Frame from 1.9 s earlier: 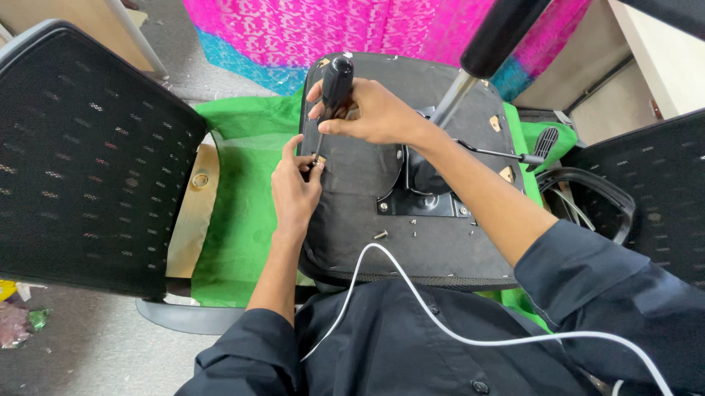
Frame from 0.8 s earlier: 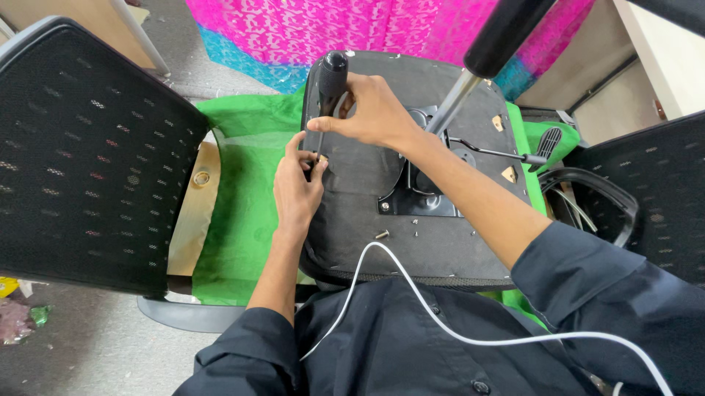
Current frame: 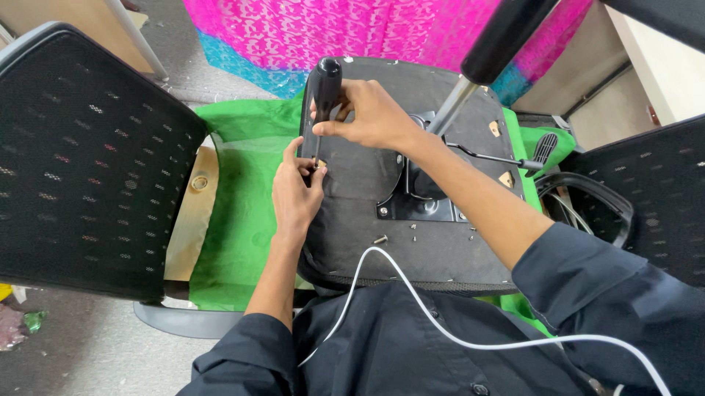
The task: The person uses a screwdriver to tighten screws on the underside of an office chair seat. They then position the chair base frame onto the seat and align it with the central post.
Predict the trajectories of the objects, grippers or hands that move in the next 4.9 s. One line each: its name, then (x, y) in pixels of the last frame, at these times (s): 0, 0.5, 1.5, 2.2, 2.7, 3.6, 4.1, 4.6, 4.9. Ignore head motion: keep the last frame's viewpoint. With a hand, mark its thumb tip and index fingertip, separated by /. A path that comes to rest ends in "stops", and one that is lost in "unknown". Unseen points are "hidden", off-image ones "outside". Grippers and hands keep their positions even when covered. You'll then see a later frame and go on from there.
left hand: (323, 169)/(300, 138) (323, 170)/(300, 139) (323, 169)/(300, 139) (324, 170)/(302, 140) (323, 172)/(302, 141) (325, 155)/(317, 151) (326, 153)/(312, 131) (326, 126)/(313, 114) (321, 129)/(315, 107)

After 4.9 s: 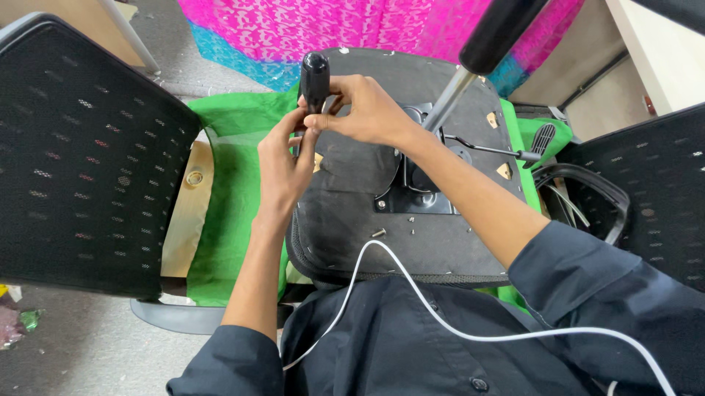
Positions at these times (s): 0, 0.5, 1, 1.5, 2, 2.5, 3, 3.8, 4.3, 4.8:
left hand: (316, 123)/(310, 101) (315, 127)/(304, 109) stops

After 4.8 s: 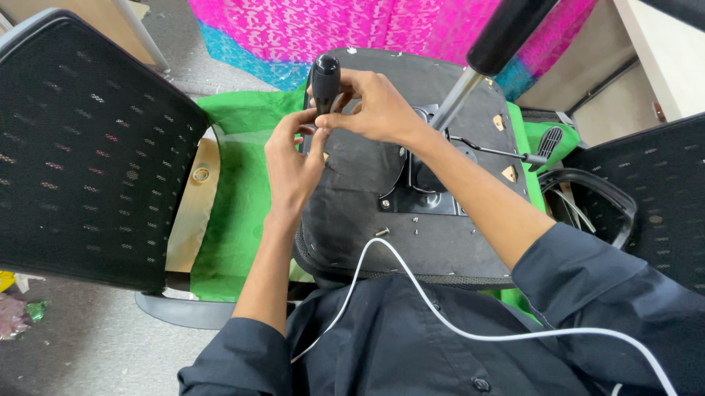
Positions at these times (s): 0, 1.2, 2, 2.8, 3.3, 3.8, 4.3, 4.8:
black-handled screwdriver: (324, 96) (328, 96) (324, 96) (301, 91) (310, 104) (307, 91) (384, 131) (509, 167)
left hand: (327, 128)/(315, 108) (327, 131)/(315, 114) (326, 131)/(313, 107) (317, 120)/(309, 106) (330, 116)/(328, 116) (307, 123)/(305, 94) (388, 141)/(382, 117) (499, 185)/(509, 158)
right hand: (320, 124)/(316, 94) (320, 127)/(327, 101) (323, 125)/(316, 99) (348, 124)/(348, 88) (416, 124)/(417, 93) (481, 139)/(492, 113) (518, 168)/(525, 152) (531, 196)/(551, 161)

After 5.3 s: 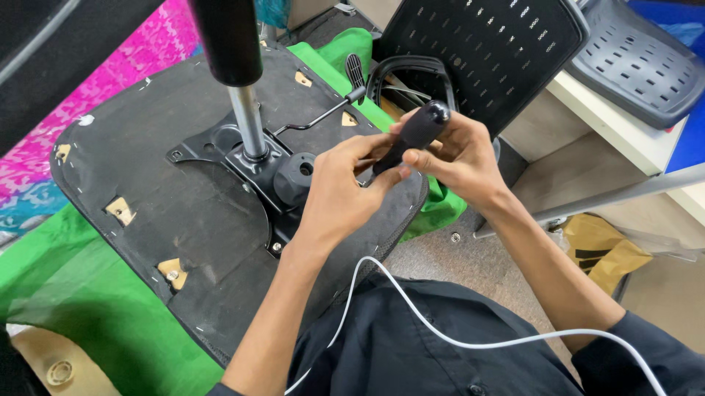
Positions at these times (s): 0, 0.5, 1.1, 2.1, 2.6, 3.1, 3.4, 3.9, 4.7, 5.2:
black-handled screwdriver: (405, 143) (479, 110) (394, 98) (157, 182) (80, 218) (70, 221) (67, 223) (71, 222) (73, 228) (69, 232)
left hand: (408, 170)/(399, 133) (342, 147)/(345, 125) (223, 187)/(222, 170) (187, 278)/(129, 277) (224, 276)/(146, 289) (184, 278)/(133, 277) (153, 265)/(91, 251) (110, 247)/(80, 238) (121, 252)/(75, 250) (119, 255)/(79, 253)
right hand: (409, 158)/(405, 127) (478, 110)/(484, 90) (393, 103)/(393, 73) (148, 191)/(148, 157) (70, 238)/(57, 194) (70, 248)/(51, 201) (64, 251)/(52, 200) (88, 263)/(39, 225) (81, 268)/(52, 227) (84, 261)/(47, 221)

